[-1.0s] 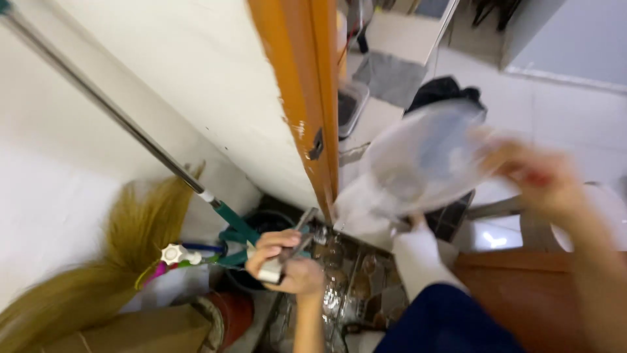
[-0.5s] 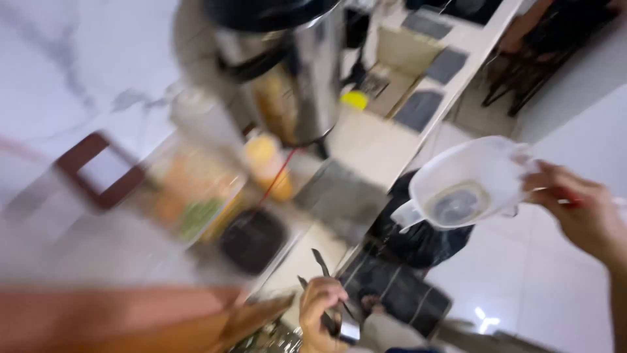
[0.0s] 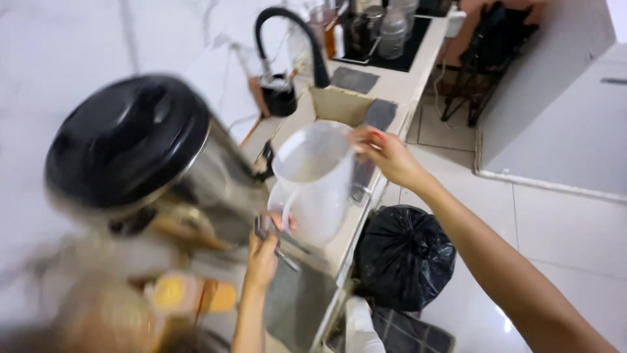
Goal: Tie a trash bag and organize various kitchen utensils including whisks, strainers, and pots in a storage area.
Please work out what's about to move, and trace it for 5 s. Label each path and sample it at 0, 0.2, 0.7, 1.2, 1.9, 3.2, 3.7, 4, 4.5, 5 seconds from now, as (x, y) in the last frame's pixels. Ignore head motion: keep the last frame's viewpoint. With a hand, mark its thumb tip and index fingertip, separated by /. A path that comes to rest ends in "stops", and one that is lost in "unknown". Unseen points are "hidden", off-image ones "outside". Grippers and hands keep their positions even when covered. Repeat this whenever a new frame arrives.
translucent plastic pitcher: (312, 181) (295, 147) (300, 191) (305, 195) (301, 145) (216, 119) stops
metal tongs: (277, 240) (289, 186) (292, 172) (302, 168) (309, 204) hidden hidden (274, 197) (272, 130) (267, 118)
red-handled wire strainer: (378, 141) (353, 124) (399, 151) (394, 153) (336, 150) (244, 93) (258, 120) (205, 79) stops
left hand: (281, 229)/(285, 226) (284, 175)/(288, 173) (284, 144)/(286, 154) (295, 147)/(297, 155) (308, 197)/(306, 184) unknown
right hand: (358, 148)/(351, 142) (341, 125)/(334, 111) (365, 156)/(353, 150) (370, 164)/(361, 162) (341, 156)/(330, 133) (258, 106)/(252, 101) (272, 141)/(279, 110) (300, 193)/(279, 177) (266, 147)/(266, 134) (270, 123)/(270, 108)

